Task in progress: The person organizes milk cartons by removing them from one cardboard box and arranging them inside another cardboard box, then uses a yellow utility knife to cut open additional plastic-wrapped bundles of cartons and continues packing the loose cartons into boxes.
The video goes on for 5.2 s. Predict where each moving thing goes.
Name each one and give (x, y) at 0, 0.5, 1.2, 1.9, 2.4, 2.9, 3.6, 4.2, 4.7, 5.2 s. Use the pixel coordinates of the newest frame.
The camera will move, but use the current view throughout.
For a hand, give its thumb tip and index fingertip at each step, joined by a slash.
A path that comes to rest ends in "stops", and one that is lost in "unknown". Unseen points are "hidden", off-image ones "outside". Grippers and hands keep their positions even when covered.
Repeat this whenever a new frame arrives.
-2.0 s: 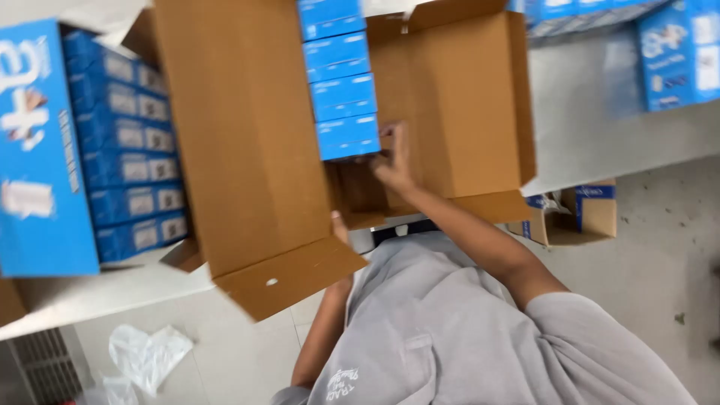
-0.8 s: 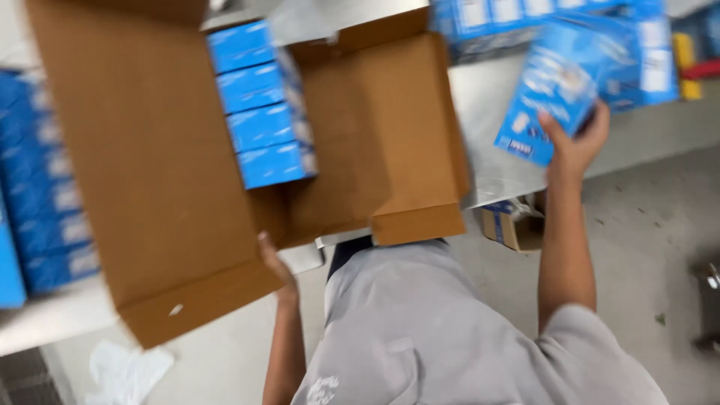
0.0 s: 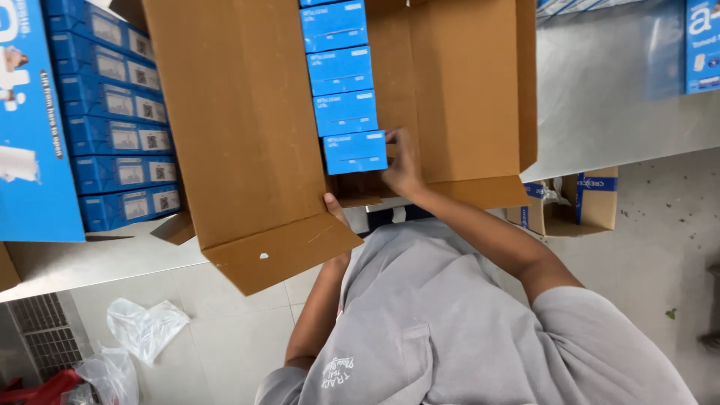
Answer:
blue cardboard milk case with lid: (338, 124) (323, 116) (306, 123) (344, 148) (349, 152) (344, 146) (337, 129) (324, 131) (334, 124) (333, 124)
blue milk carton: (356, 152) (341, 163) stops
blue milk carton: (704, 45) (704, 45) (712, 66) (408, 199) (405, 192) (387, 193) (347, 195) (342, 201) stops
blue milk carton: outside outside outside outside outside outside outside outside outside (462, 6)
left hand: (331, 196)/(324, 185) (295, 202)/(277, 198) (292, 206)/(285, 193) (335, 204)/(330, 195) (342, 204)/(323, 195) (332, 207)/(312, 195) (313, 210)/(299, 203) (302, 218)/(287, 210) (314, 219)/(314, 215) (319, 217)/(311, 212)
right hand: (379, 160)/(385, 142) (516, 75)/(565, 42) (672, 93)/outside (408, 203)/(409, 175) (424, 211)/(422, 167) (422, 190)/(406, 177) (373, 190)/(354, 176) outside outside (451, 43)/outside

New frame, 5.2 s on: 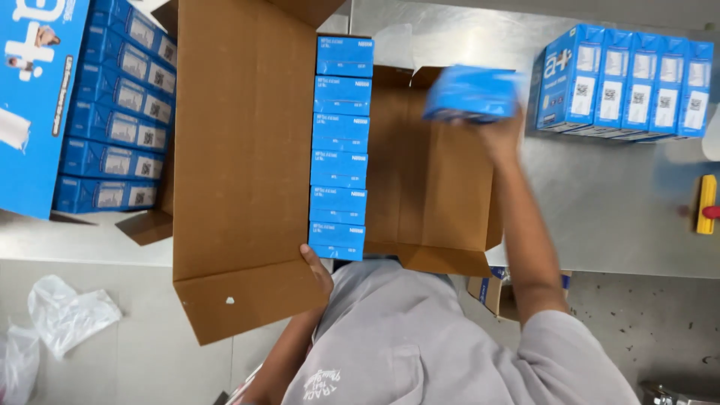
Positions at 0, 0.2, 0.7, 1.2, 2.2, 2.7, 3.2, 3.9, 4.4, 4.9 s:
blue cardboard milk case with lid: (338, 163) (339, 164) (310, 167) (305, 159) (343, 160) (313, 164) (304, 159) (339, 161) (353, 153) (303, 159)
blue milk carton: (472, 96) (401, 93) (406, 58) stops
blue milk carton: (571, 79) (571, 79) (571, 79) (558, 70) (402, 121) (393, 98) (408, 91) stops
blue milk carton: (613, 81) (613, 81) (613, 81) (613, 81) (613, 81) (613, 81) (613, 81) (589, 119) (417, 147) (387, 129)
left hand: (306, 247)/(297, 241) (305, 249)/(297, 240) (297, 254)/(288, 255) (278, 248)/(270, 248) (304, 244)/(296, 236) (293, 244)/(281, 242) (272, 245)/(261, 236) (302, 239)/(296, 226) (312, 238)/(298, 227) (279, 238)/(270, 239)
right hand: (455, 120)/(485, 90) (396, 118)/(417, 91) (404, 101)/(439, 50) (527, 93)/(575, 82) (383, 142)/(412, 110) (387, 128)/(428, 82) (552, 92)/(616, 86) (546, 144)/(595, 119) (406, 168)/(409, 151) (383, 159)/(404, 123)

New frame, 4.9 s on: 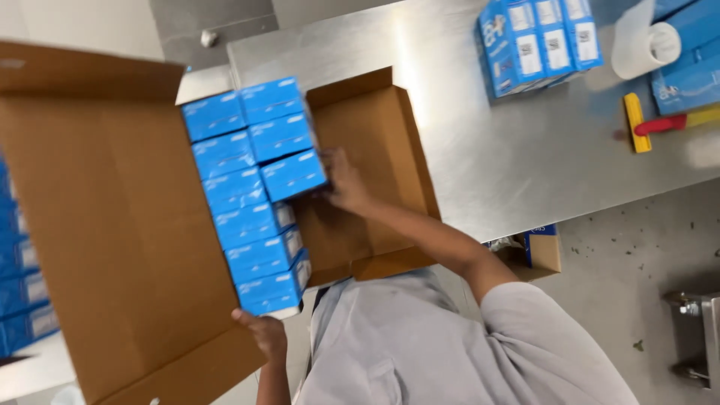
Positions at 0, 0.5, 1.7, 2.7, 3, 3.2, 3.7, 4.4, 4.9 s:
blue cardboard milk case with lid: (242, 219) (240, 216) (276, 210) (248, 211) (248, 206) (263, 206) (282, 198) (271, 194) (253, 214)
blue milk carton: (294, 175) (313, 161) stops
blue milk carton: (513, 47) (513, 47) (346, 214) (318, 190) stops
blue milk carton: (554, 38) (554, 38) (554, 38) (554, 38) (526, 21) (510, 41) (362, 266) (330, 226) (340, 212)
blue milk carton: (583, 32) (583, 32) (583, 32) (583, 32) (583, 32) (583, 32) (583, 32) (583, 32) (551, 14)
left hand: (242, 308)/(238, 308) (225, 320)/(222, 309) (262, 297)/(253, 284) (236, 313)/(225, 299) (241, 308)/(245, 290) (259, 299)/(250, 297) (271, 293)/(260, 282) (270, 288)/(257, 284) (246, 308)/(228, 309)
right hand: (316, 194)/(320, 155) (435, 87)/(462, 67) (346, 226)/(359, 195) (508, 55)/(565, 25) (511, 52)/(556, 22) (503, 62)/(506, 48) (372, 246)/(383, 218) (358, 227)/(359, 198) (539, 44)/(593, 3)

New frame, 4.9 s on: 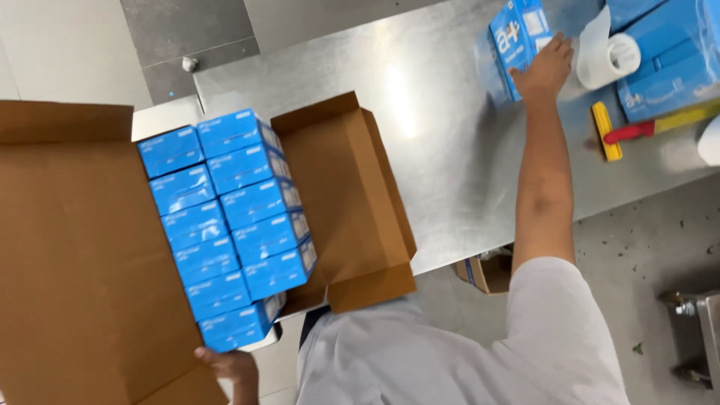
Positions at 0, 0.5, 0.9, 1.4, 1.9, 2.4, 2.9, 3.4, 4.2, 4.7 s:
blue cardboard milk case with lid: (219, 242) (217, 238) (217, 240) (249, 249) (253, 252) (256, 248) (246, 248) (253, 214) (211, 239) (247, 252)
blue milk carton: (521, 43) (497, 59) (413, 253) (338, 299) (341, 312) (317, 316) (305, 338) (305, 338) (305, 338) hidden
left hand: (213, 342)/(193, 345) (196, 354)/(184, 337) (208, 341)/(220, 310) (236, 330)/(225, 312) (242, 328)/(230, 310) (242, 329)/(231, 313) (232, 338)/(213, 320) (238, 314)/(242, 305) (265, 328)/(242, 319) (337, 380)/(252, 364)
right hand: (511, 69)/(564, 32) (488, 75)/(497, 73) (402, 242)/(406, 222) (349, 275)/(354, 252) (349, 285)/(350, 251) (350, 313)/(336, 268) (408, 215)/(442, 203) (406, 205)/(415, 207) (326, 299)/(329, 263) (328, 292)/(330, 271)

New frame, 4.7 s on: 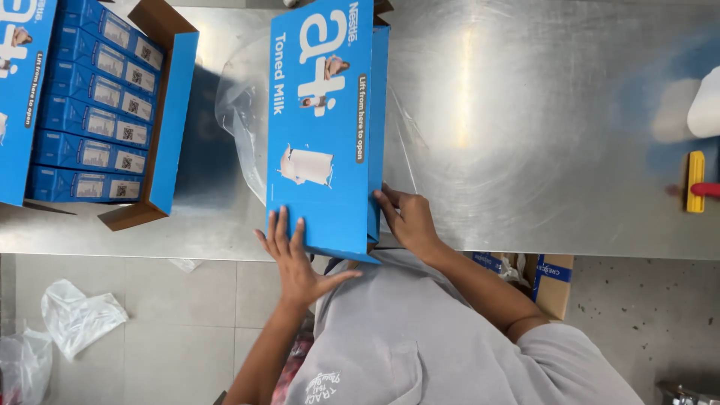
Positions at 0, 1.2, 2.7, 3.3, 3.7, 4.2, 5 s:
blue cardboard milk case with lid: (324, 129) (308, 128) (166, 131) (42, 81) (84, 98) (182, 101) (235, 82)
left hand: (360, 272)/(299, 218) (355, 269)/(332, 221) (259, 262)/(226, 251) (163, 201)/(98, 195) (171, 207)/(105, 203) (247, 204)/(201, 198) (387, 214)/(384, 182)
right hand: (376, 193)/(380, 184) (372, 2)/outside (315, 73)/(301, 63) (178, 15)/(178, 14) (203, 62)/(227, 34) (495, 254)/(511, 254) (538, 229)/(554, 229)

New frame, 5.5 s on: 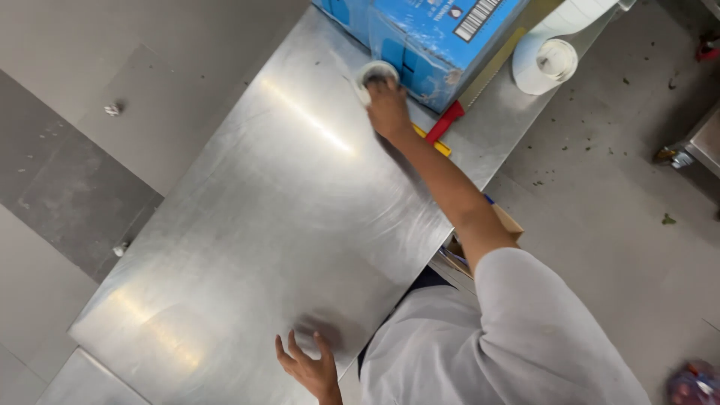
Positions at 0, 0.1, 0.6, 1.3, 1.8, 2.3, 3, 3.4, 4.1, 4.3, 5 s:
small white label roll: (377, 81) (363, 72) (518, 144) (506, 132) stops
red-handled knife: (461, 104) (461, 104) (461, 104) (464, 144) (467, 124) stops
yellow utility knife: (433, 141) (433, 141) (433, 141) (433, 141) (441, 167) (425, 167) (435, 228) (498, 261) (342, 346) (281, 371) outside
plastic-wrapped blue milk case: (441, 39) (441, 39) (441, 39) (441, 39) (441, 39) outside (445, 2) (402, 92) (233, 378) (222, 384) outside
left hand: (316, 334)/(289, 332) (317, 328)/(292, 324) (321, 315)/(307, 304) (336, 291)/(328, 279) (391, 170)/(379, 147) (412, 75)/(404, 94) (407, 69)/(403, 82) (376, 140)/(371, 157) outside outside outside
right hand: (367, 107)/(369, 84) (359, 103)/(361, 88) (482, 160)/(493, 159) (418, 188)/(428, 173) (427, 198)/(442, 178) (422, 217)/(420, 199) (459, 249)/(464, 230) (503, 252)/(497, 239) (396, 242)/(397, 246) (357, 248)/(354, 246) (165, 300)/(184, 294)

